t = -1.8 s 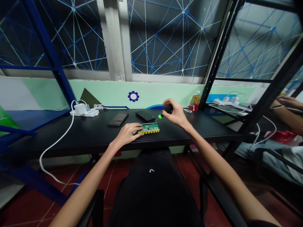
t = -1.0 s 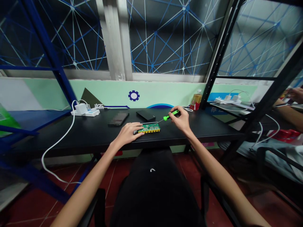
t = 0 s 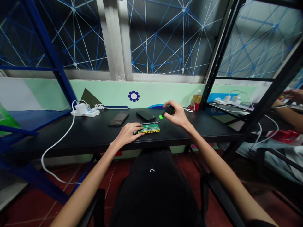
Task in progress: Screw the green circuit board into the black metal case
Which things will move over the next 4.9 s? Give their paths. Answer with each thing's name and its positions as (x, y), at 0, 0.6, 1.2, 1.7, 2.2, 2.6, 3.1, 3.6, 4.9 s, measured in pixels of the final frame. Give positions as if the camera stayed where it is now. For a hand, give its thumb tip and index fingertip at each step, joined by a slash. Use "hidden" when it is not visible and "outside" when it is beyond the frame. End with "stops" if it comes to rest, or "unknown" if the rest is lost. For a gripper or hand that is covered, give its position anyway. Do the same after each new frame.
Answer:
green and black screwdriver: (162, 116) (154, 112) (155, 113) (157, 113) (165, 116) (163, 116) (165, 115) (160, 113) (192, 100)
green circuit board with yellow ports: (149, 128) (149, 128) (149, 128) (149, 128) (149, 128) (149, 128) (149, 128) (149, 128) (158, 129)
left hand: (144, 133)/(144, 129) (144, 133)/(144, 129) (144, 133)/(145, 129) (144, 133)/(145, 129) (143, 133)/(145, 129) (143, 133)/(145, 129) (144, 133)/(144, 129) (144, 128)/(143, 126) (163, 124)/(163, 122)
right hand: (166, 114)/(164, 109) (153, 108)/(150, 103) (156, 109)/(152, 104) (156, 108)/(156, 106) (166, 108)/(168, 110) (164, 109)/(167, 110) (165, 107)/(168, 109) (161, 105)/(165, 107) (202, 93)/(202, 97)

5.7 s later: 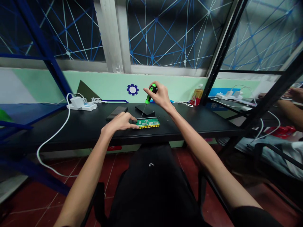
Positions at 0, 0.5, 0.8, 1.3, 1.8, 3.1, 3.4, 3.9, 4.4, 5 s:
green and black screwdriver: (148, 100) (144, 103) (145, 103) (145, 103) (143, 104) (138, 102) stops
left hand: (138, 126)/(138, 122) (139, 127)/(137, 125) (140, 127)/(138, 125) (138, 128)/(138, 125) (137, 128)/(137, 125) (136, 128)/(137, 126) (139, 126)/(138, 125) (140, 112)/(142, 113) stops
right hand: (143, 88)/(149, 90) (138, 93)/(145, 93) (139, 93)/(146, 94) (140, 94)/(147, 94) (139, 95)/(142, 94) (136, 96)/(136, 91) (135, 95)/(136, 90) (133, 93)/(133, 92) (132, 92)/(133, 87) (131, 93)/(133, 88)

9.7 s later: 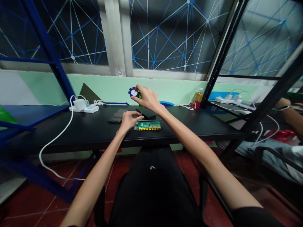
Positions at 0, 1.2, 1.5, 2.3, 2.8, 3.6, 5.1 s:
green and black screwdriver: (141, 105) (140, 105) (139, 106) (140, 105) (140, 105) (140, 104) (145, 97)
right hand: (133, 96)/(135, 92) (133, 97)/(133, 92) (133, 97)/(133, 93) (135, 97)/(133, 93) (136, 98)/(134, 92) (136, 95)/(136, 93) (141, 87)/(143, 86)

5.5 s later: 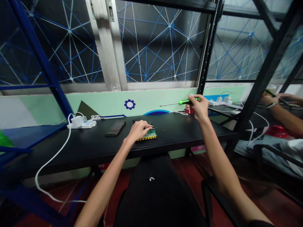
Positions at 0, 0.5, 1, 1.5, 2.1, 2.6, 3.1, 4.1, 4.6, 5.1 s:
green and black screwdriver: (181, 102) (195, 114) (177, 122) (176, 126) stops
green circuit board with yellow ports: (149, 134) (149, 134) (149, 134) (146, 135) (146, 135) (146, 135) (147, 129) (150, 124) (153, 124) (149, 127)
left hand: (151, 128)/(154, 129) (161, 130)/(164, 126) (137, 135)/(137, 130) (138, 140)/(139, 131) (138, 141)/(138, 132) (138, 141)/(138, 131) (137, 134)/(140, 124) (140, 129)/(142, 124) (143, 127)/(143, 125) (141, 126)/(141, 132)
right hand: (189, 97)/(192, 98) (198, 112)/(201, 113) (179, 124)/(180, 119) (174, 122)/(176, 120) (152, 139)/(157, 132) (152, 139)/(157, 132) (153, 134)/(158, 125) (157, 130)/(161, 120) (161, 125)/(164, 126) (160, 126)/(163, 127)

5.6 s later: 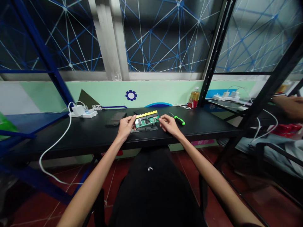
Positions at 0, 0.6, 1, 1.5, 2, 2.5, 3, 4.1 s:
left hand: (138, 116)/(137, 123) (138, 117)/(135, 125) (138, 117)/(135, 125) (138, 116)/(138, 122) (137, 119)/(138, 123) (138, 124)/(139, 122) (138, 124)/(138, 122) (137, 130)/(137, 126)
right hand: (159, 119)/(160, 122) (159, 120)/(160, 121) (159, 121)/(160, 122) (159, 121)/(160, 121) (158, 118)/(158, 118) (158, 119)/(157, 118) (153, 123)/(154, 117) (153, 127)/(154, 125)

